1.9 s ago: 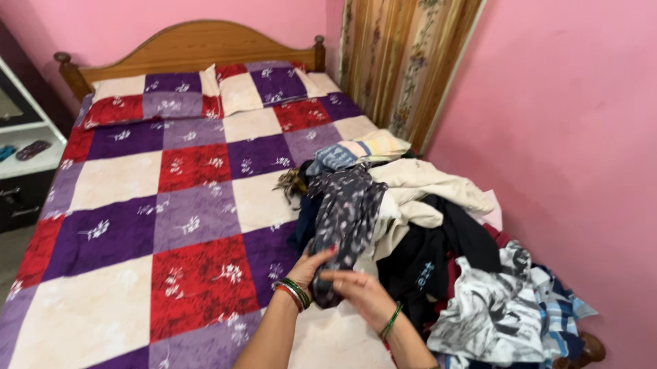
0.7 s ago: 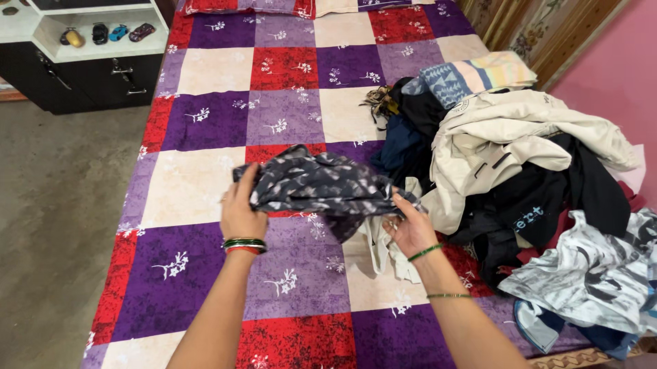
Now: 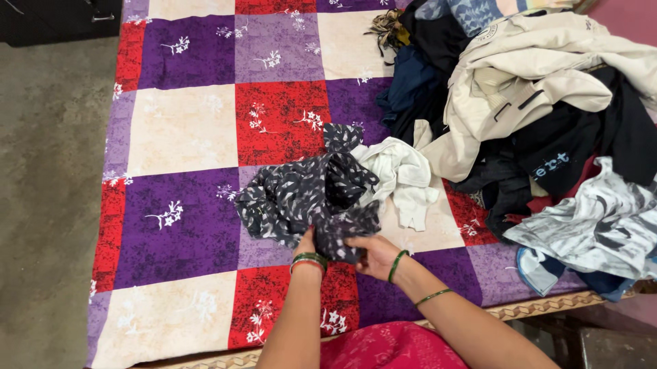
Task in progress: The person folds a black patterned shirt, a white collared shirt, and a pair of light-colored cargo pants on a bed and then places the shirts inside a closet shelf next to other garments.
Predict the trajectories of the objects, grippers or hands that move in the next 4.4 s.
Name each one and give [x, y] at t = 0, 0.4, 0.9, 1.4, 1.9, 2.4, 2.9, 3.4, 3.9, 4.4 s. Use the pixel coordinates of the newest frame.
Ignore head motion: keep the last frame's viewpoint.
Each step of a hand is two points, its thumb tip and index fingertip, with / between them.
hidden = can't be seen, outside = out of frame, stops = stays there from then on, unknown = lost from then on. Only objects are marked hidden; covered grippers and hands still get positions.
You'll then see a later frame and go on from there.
black patterned shirt: [308, 197] [305, 192] [277, 224] [262, 146] [243, 46] [260, 171] [261, 163] [266, 164] [261, 166] [248, 158]
left hand: [311, 224]/[319, 235] [299, 219]/[274, 220] [208, 253]/[204, 241] [160, 108]/[157, 94] [123, 85]/[93, 49] [173, 246]/[147, 216] [185, 220]/[159, 213] [182, 209]/[173, 214] [172, 192]/[179, 212] [150, 187]/[160, 187]
right hand: [350, 241]/[349, 244] [361, 219]/[366, 226] [334, 186]/[331, 193] [350, 75]/[350, 71] [352, 51]/[354, 44] [336, 218]/[337, 221] [356, 200]/[372, 200] [352, 196]/[356, 192] [343, 173]/[349, 181] [354, 154]/[354, 151]

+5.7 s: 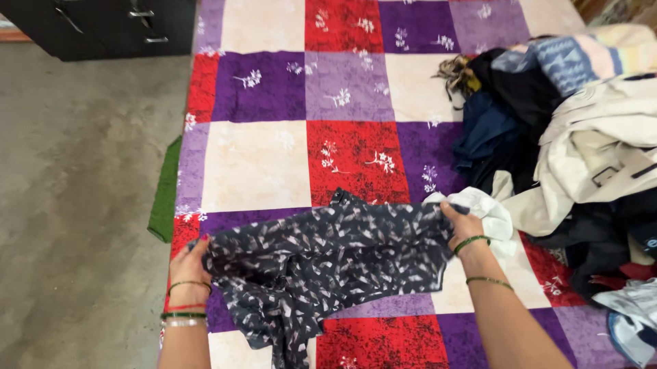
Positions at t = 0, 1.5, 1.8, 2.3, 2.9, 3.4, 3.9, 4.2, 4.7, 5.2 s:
black patterned shirt: [323, 258] [312, 205] [310, 203] [303, 201] [308, 206] [308, 208] [313, 207] [314, 211] [310, 211] [306, 214]
left hand: [206, 239]/[205, 239] [243, 173]/[223, 167] [308, 187]/[293, 171] [314, 183]/[293, 173] [315, 184]/[294, 174] [316, 184]/[296, 173] [317, 182]/[295, 172] [319, 183]/[295, 172] [271, 228]/[284, 219] [268, 238]/[278, 238]
right hand: [443, 204]/[445, 204] [399, 161]/[412, 150] [312, 178]/[318, 164] [360, 173]/[375, 156] [379, 168]/[394, 154] [323, 188]/[327, 173] [377, 175]/[390, 162] [378, 177]/[391, 163] [293, 258]/[296, 249] [285, 250]/[287, 251]

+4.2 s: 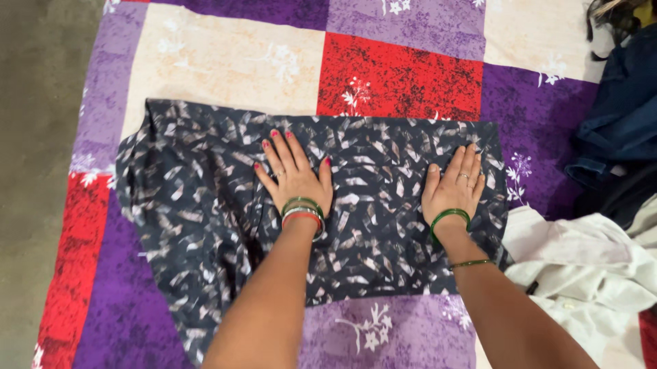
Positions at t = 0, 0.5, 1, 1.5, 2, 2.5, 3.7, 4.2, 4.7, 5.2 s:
black patterned shirt: [308, 210] [297, 226] [286, 235] [292, 233] [291, 218] [297, 214] [313, 209] [298, 205] [295, 200] [301, 199]
left hand: [327, 162]/[285, 132] [219, 240]/[248, 225] [205, 268]/[227, 265] [201, 192]/[213, 186] [266, 190]/[252, 158] [285, 195]/[264, 156] [227, 130]/[214, 137] [291, 150]/[267, 115] [312, 164]/[292, 128] [314, 165]/[295, 129]
right hand: [435, 168]/[465, 148] [244, 325]/[256, 301] [233, 302]/[239, 298] [308, 294]/[309, 279] [396, 206]/[429, 186] [422, 165]/[436, 167] [448, 155]/[455, 156] [440, 150]/[448, 151] [442, 151]/[448, 153] [342, 169]/[367, 137]

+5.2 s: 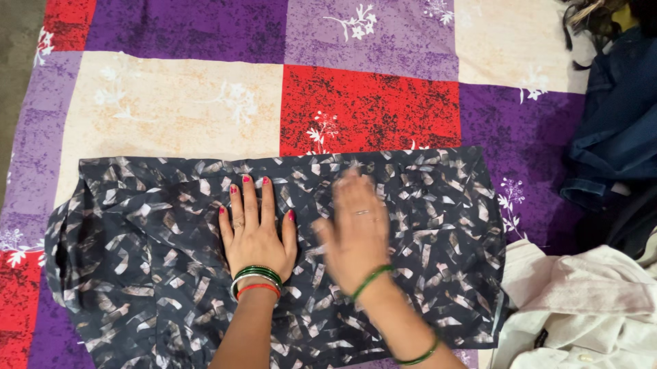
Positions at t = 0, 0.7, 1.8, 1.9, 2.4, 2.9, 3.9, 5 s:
black patterned shirt: [277, 258] [277, 274] [268, 319] [272, 318] [270, 317] [245, 290] [264, 249] [245, 325]
left hand: [289, 215]/[264, 178] [290, 220]/[261, 183] outside outside outside [127, 303]/[142, 282] [105, 313]/[114, 318] outside
right hand: [320, 219]/[343, 181] [389, 221]/[414, 183] outside/[398, 368] outside outside [463, 303]/[462, 295] [471, 267]/[467, 277] outside

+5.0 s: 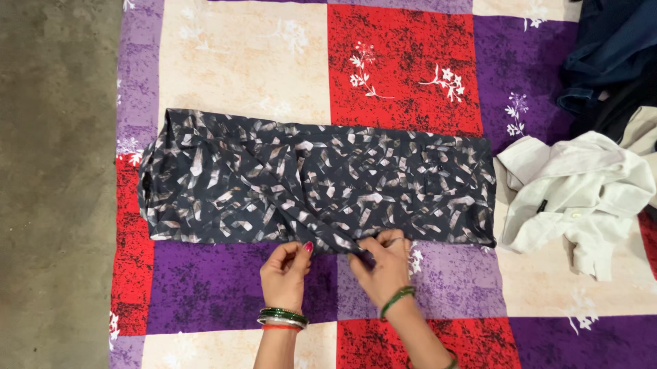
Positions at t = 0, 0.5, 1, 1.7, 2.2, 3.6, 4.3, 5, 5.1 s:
black patterned shirt: [318, 184] [324, 192] [310, 199] [312, 188] [311, 187] [309, 191] [293, 189] [268, 184] [266, 186]
left hand: [307, 247]/[306, 248] [298, 230]/[302, 229] [263, 214]/[281, 209] [223, 193]/[226, 197] [224, 193]/[227, 199] [420, 189]/[409, 154] [336, 166]/[360, 160] [336, 174]/[308, 139] [321, 167]/[309, 140]
right hand: [349, 257]/[357, 244] [374, 218]/[376, 216] [425, 208]/[418, 191] [427, 224]/[434, 222] [440, 205]/[451, 201] [446, 198]/[489, 188] [369, 181]/[387, 179] [382, 198]/[395, 180] [356, 205]/[384, 180]

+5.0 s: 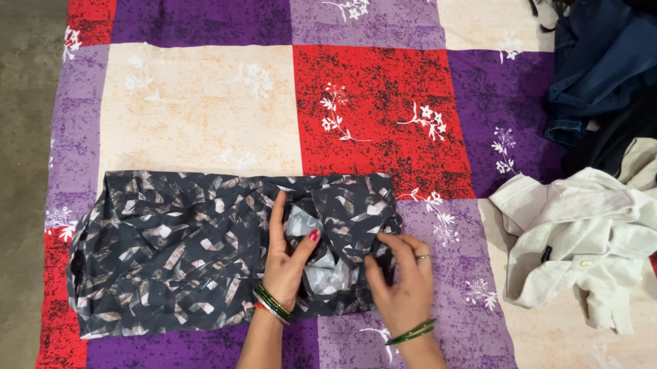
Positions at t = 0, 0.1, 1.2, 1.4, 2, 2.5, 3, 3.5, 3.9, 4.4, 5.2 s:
black patterned shirt: [236, 251] [235, 252] [265, 252] [312, 265] [309, 271] [314, 249] [315, 258] [344, 264] [367, 286] [325, 268] [326, 272]
left hand: [315, 235]/[283, 193] [298, 227]/[285, 194] [343, 243]/[311, 198] [388, 270]/[366, 233] [399, 220]/[386, 227] [355, 237]/[356, 239] [409, 258]/[396, 224] [442, 269]/[412, 228] [407, 257]/[430, 256] [294, 261]/[302, 252] [330, 287]/[295, 263]
right hand: [369, 260]/[382, 239] [339, 268]/[370, 238] [399, 252]/[406, 241] [456, 258]/[472, 252] [429, 292]/[437, 296] [401, 256]/[403, 250] [452, 260]/[469, 246] [469, 264]/[475, 251] [467, 307]/[481, 266] [391, 276]/[417, 255] [372, 274]/[369, 263]

